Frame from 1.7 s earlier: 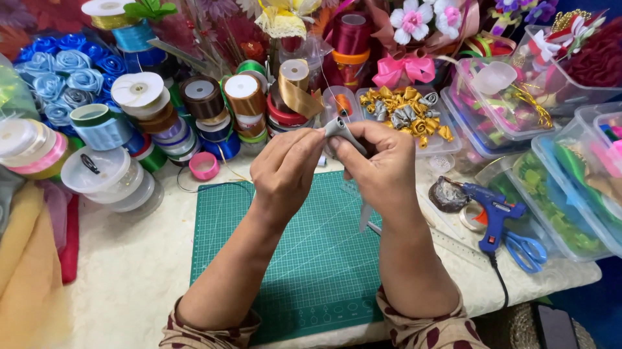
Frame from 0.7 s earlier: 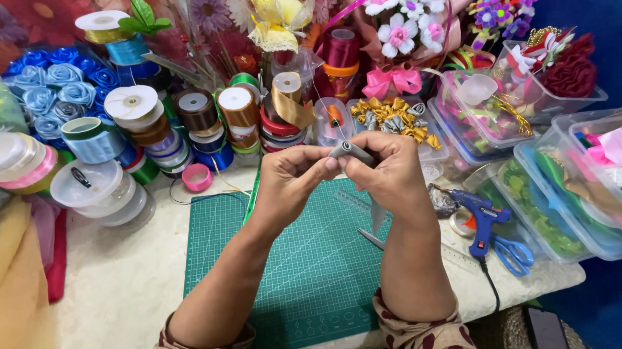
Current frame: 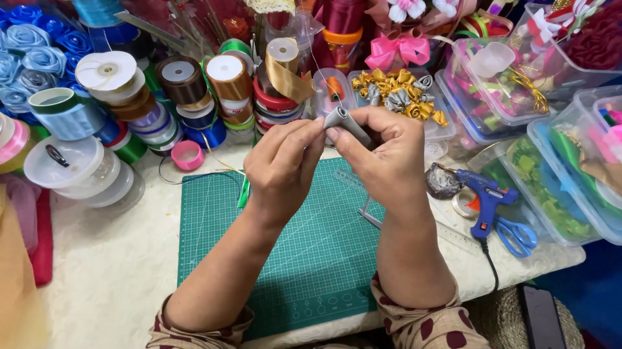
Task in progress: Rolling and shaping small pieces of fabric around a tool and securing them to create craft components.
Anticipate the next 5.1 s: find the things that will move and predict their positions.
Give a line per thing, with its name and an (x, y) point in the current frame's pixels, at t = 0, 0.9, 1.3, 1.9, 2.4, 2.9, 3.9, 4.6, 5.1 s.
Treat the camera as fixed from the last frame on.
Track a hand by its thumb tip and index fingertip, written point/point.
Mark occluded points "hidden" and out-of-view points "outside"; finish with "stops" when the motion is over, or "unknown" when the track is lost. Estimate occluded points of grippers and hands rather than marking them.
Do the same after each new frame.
gray satin ribbon rose: (343, 120) (349, 126) (343, 117) (347, 122) (359, 120) (355, 130) (338, 118) (349, 116) (341, 127)
left hand: (321, 126)/(323, 123) (332, 133)/(333, 129) (321, 122)/(322, 120) (327, 128)/(328, 124) (340, 130)/(343, 125) (339, 144)/(341, 136) (322, 125)/(324, 123) (330, 130)/(332, 128) (332, 138)/(332, 129)
right hand: (330, 124)/(328, 125) (343, 134)/(337, 133) (338, 128)/(334, 129) (334, 128)/(333, 128) (347, 125)/(347, 130) (347, 137)/(347, 141) (336, 126)/(332, 129) (343, 121)/(342, 130) (331, 130)/(331, 135)

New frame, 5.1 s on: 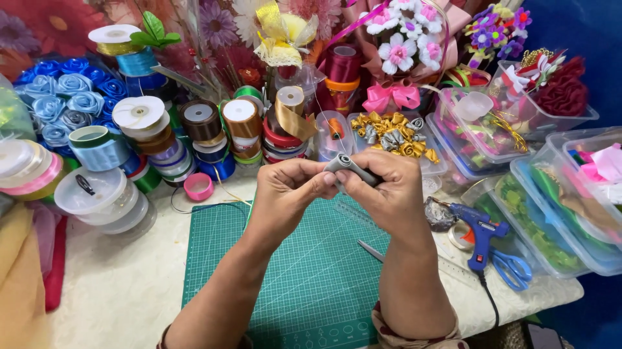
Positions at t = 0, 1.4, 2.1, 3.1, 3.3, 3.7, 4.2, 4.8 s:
gray satin ribbon rose: (344, 165) (339, 166) (347, 166) (334, 160) (335, 163) (344, 160) (341, 167) (327, 157)
left hand: (336, 174)/(336, 166) (327, 161)/(332, 165) (339, 180)/(337, 169) (323, 164)/(319, 163) (324, 165)/(324, 168) (330, 175)/(325, 161) (334, 181)/(331, 168) (322, 164)/(322, 161)
right hand: (336, 167)/(336, 172) (328, 165)/(333, 162) (338, 170)/(342, 172) (335, 165)/(335, 162) (328, 169)/(333, 163) (337, 164)/(340, 161) (332, 173)/(335, 164) (338, 158)/(339, 153)

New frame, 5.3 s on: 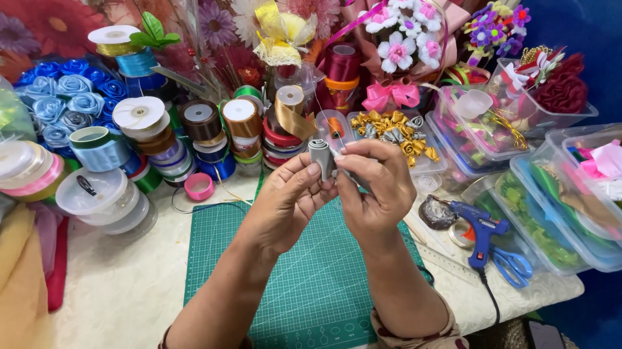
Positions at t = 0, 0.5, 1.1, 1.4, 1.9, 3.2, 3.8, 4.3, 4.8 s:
gray satin ribbon rose: (321, 156) (317, 152) (319, 151) (316, 148) (315, 147) (328, 203) (324, 170) (330, 173) (334, 188)
left hand: (319, 164)/(327, 162) (315, 164)/(324, 160) (316, 157)/(322, 153) (314, 156)/(318, 154) (314, 155)/(315, 151) (330, 200)/(330, 198) (342, 182)/(332, 154) (330, 173)/(329, 167) (332, 187)/(335, 179)
right hand: (341, 153)/(339, 159) (340, 160)/(328, 161) (334, 155)/(339, 149) (331, 151)/(342, 141) (328, 160)/(323, 144) (327, 199)/(320, 184) (336, 166)/(336, 159) (336, 183)/(333, 167) (358, 180)/(341, 177)

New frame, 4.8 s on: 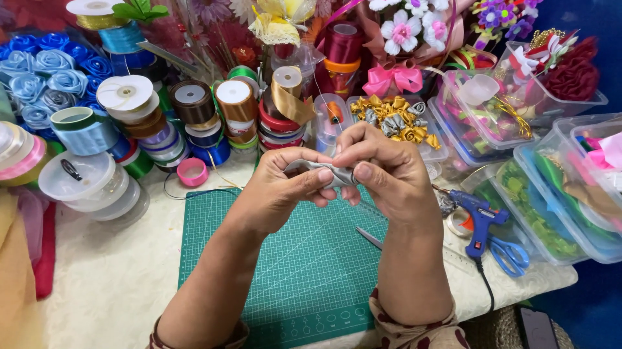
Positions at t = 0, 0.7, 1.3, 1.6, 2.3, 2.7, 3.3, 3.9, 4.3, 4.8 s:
gray satin ribbon rose: (332, 174) (330, 173) (330, 164) (331, 158) (321, 154) (319, 157) (329, 162) (291, 139) (204, 121) (125, 158)
left hand: (331, 173)/(334, 165) (329, 172)/(334, 163) (326, 164)/(327, 155) (328, 157)/(326, 148) (333, 157)/(331, 144) (335, 162)/(331, 150) (333, 163)/(331, 156) (287, 141)/(287, 133) (203, 127)/(200, 117) (125, 156)/(121, 148)
right hand: (358, 166)/(340, 162) (353, 166)/(342, 171) (363, 157)/(342, 153) (335, 169)/(335, 141) (339, 155)/(339, 149) (336, 156)/(335, 153) (334, 169)/(332, 158) (492, 120)/(490, 105) (394, 136)/(393, 130) (332, 47)/(331, 37)

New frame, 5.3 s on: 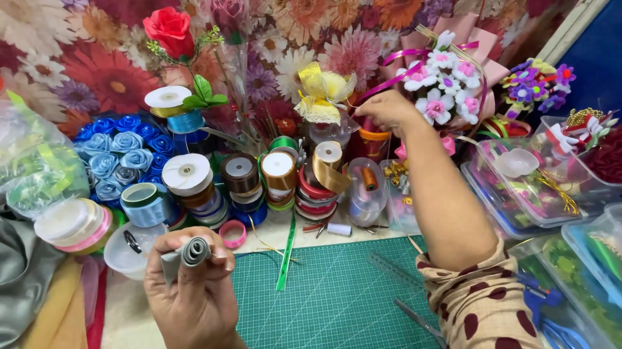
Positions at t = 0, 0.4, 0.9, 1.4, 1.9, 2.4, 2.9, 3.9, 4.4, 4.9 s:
gray satin ribbon rose: (191, 253) (185, 249) (205, 228) (290, 207) (223, 187) hidden hidden (216, 275) outside (343, 247)
sewing needle with white thread: (351, 109) (348, 60) (361, 44) (338, 176) (368, 245) (441, 262) (457, 278) (389, 288) (336, 296) (466, 279)
left hand: (189, 254)/(189, 243) (185, 247)/(184, 242) (205, 234)/(209, 222) (285, 216)/(295, 213) (222, 200)/(236, 190) (99, 224)/(101, 219) (92, 229)/(94, 227) (237, 293)/(232, 268) outside (345, 251)/(341, 239)
right hand: (358, 112)/(357, 114) (360, 42)/(351, 53) (370, 28)/(361, 41) (348, 161)/(344, 173) (384, 253)/(378, 262) (458, 258)/(448, 265) (478, 279)/(474, 280) (420, 291)/(404, 270) (357, 298)/(342, 294) (486, 267)/(478, 256)

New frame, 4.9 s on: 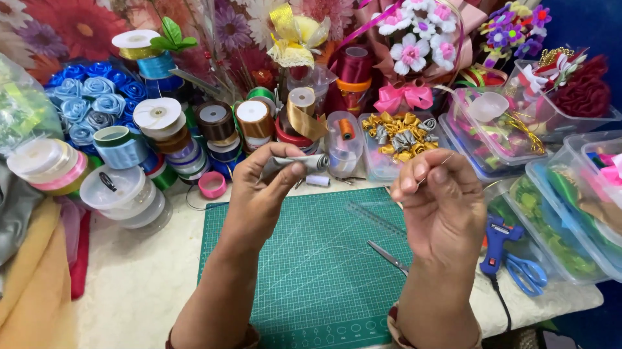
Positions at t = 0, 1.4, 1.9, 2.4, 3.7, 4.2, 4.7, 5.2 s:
gray satin ribbon rose: (304, 163) (329, 162) (332, 161) (330, 161) hidden (290, 138) (154, 116) (195, 118)
sewing needle with white thread: (418, 186) (331, 175) (331, 171) (328, 170) (339, 171) (504, 227) hidden hidden
left hand: (305, 165)/(304, 157) (327, 167)/(319, 161) (329, 166)/(324, 162) (326, 165)/(321, 161) (336, 171)/(342, 172) (281, 145)/(281, 139) (152, 116)/(145, 120) (191, 119)/(186, 120)
right hand: (435, 172)/(427, 162) (335, 175)/(334, 170) (337, 171)/(335, 170) (333, 171)/(335, 171) (343, 169)/(343, 165) (522, 237)/(523, 228) unknown

